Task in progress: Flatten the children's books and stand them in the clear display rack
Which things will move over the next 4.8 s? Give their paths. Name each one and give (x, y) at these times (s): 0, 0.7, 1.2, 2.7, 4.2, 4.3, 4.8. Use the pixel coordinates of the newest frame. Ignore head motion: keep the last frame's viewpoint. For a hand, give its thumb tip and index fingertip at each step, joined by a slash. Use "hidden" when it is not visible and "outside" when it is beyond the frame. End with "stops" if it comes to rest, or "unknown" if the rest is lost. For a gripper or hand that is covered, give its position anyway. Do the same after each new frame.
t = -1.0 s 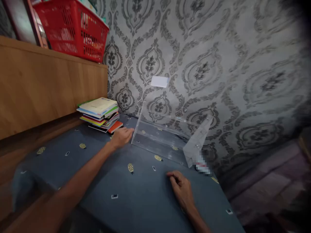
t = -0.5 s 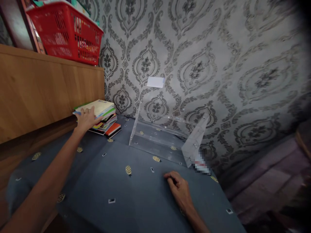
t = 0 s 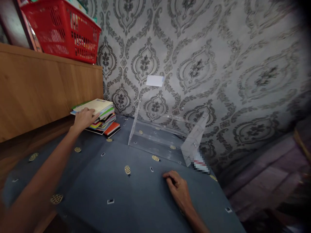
cream and green children's book: (95, 107) (96, 106) (97, 107) (100, 111) (115, 143) (117, 148) (116, 155)
left hand: (98, 114)/(94, 112) (96, 111)/(96, 110) (93, 107)/(85, 108) (103, 119)/(104, 116) (100, 151)/(109, 146) (106, 162)/(112, 155) (110, 148)/(109, 139)
right hand: (167, 177)/(163, 180) (167, 177)/(163, 180) (167, 178)/(162, 181) (159, 165)/(155, 166) stops

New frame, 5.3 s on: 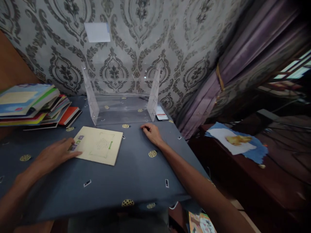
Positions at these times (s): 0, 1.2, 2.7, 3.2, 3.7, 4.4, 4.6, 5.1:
cream and green children's book: (97, 145) (139, 142) stops
left hand: (80, 150)/(74, 148) (120, 145)/(120, 144) unknown
right hand: (144, 129)/(139, 129) (150, 125)/(146, 126) unknown

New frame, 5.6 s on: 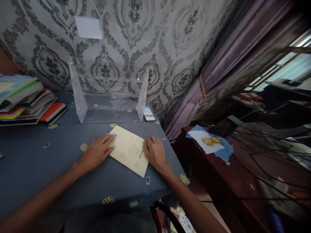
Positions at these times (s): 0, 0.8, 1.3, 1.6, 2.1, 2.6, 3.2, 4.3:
cream and green children's book: (129, 150) (124, 162) (123, 156) stops
left hand: (113, 147)/(115, 140) (112, 136)/(113, 135) (113, 130)/(116, 130) (111, 131)/(116, 132) (119, 134)/(121, 130) (130, 134)/(133, 131) (135, 132)/(130, 130) (135, 130)/(131, 128)
right hand: (144, 142)/(144, 144) (119, 138)/(115, 134) (132, 132)/(127, 130) (133, 131)/(127, 130) (133, 130)/(128, 129) (137, 128)/(131, 125) (138, 126)/(132, 124) (133, 128)/(131, 123)

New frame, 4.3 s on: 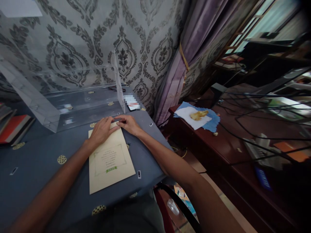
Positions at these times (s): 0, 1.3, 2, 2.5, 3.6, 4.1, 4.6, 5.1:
cream and green children's book: (109, 157) (109, 154) (109, 152) (108, 148) (107, 148) (106, 143) stops
left hand: (118, 125)/(114, 124) (121, 150)/(128, 147) (124, 176)/(132, 164) (126, 169)/(134, 162) (106, 176)/(120, 152) (129, 156)/(123, 139) (127, 154)/(122, 137) (127, 155)/(122, 137)
right hand: (116, 123)/(113, 119) (119, 123)/(114, 121) (119, 123)/(114, 122) (117, 124)/(113, 124) (114, 125)/(109, 125) unknown

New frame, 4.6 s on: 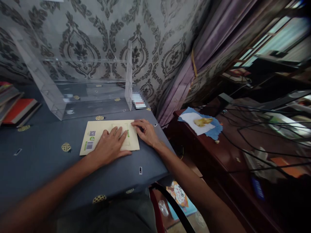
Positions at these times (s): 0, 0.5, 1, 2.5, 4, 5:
cream and green children's book: (110, 137) (110, 136) (110, 136) (109, 129) (110, 138) (112, 141)
left hand: (130, 150)/(126, 133) (130, 151)/(126, 133) (124, 145)/(128, 137) (115, 128)/(113, 133) (95, 126)/(94, 119) (93, 126)/(97, 125)
right hand: (135, 127)/(130, 125) (139, 142)/(132, 141) (131, 156)/(130, 141) (129, 130)/(128, 126) (119, 131)/(119, 130) (102, 131)/(101, 131)

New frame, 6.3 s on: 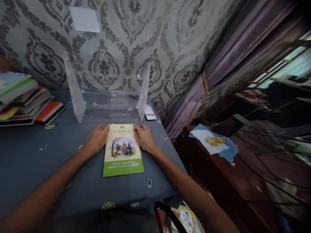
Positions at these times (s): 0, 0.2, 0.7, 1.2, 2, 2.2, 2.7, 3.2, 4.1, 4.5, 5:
left hand: (106, 132)/(109, 132) (110, 132)/(113, 132) (127, 129)/(131, 132) (127, 129)/(131, 131) (128, 130)/(136, 129) (128, 131)/(136, 130) (125, 134)/(135, 134) (122, 143)/(136, 141) (125, 152)/(139, 155) (125, 161)/(141, 165) (121, 168)/(142, 174)
right hand: (136, 133)/(132, 131) (137, 131)/(133, 130) (141, 130)/(136, 125) (142, 131)/(136, 124) (142, 131)/(135, 125) (142, 131)/(135, 126) (142, 131)/(135, 127) (143, 140)/(135, 135) (148, 154)/(138, 151) (150, 164)/(139, 162) (152, 173)/(140, 171)

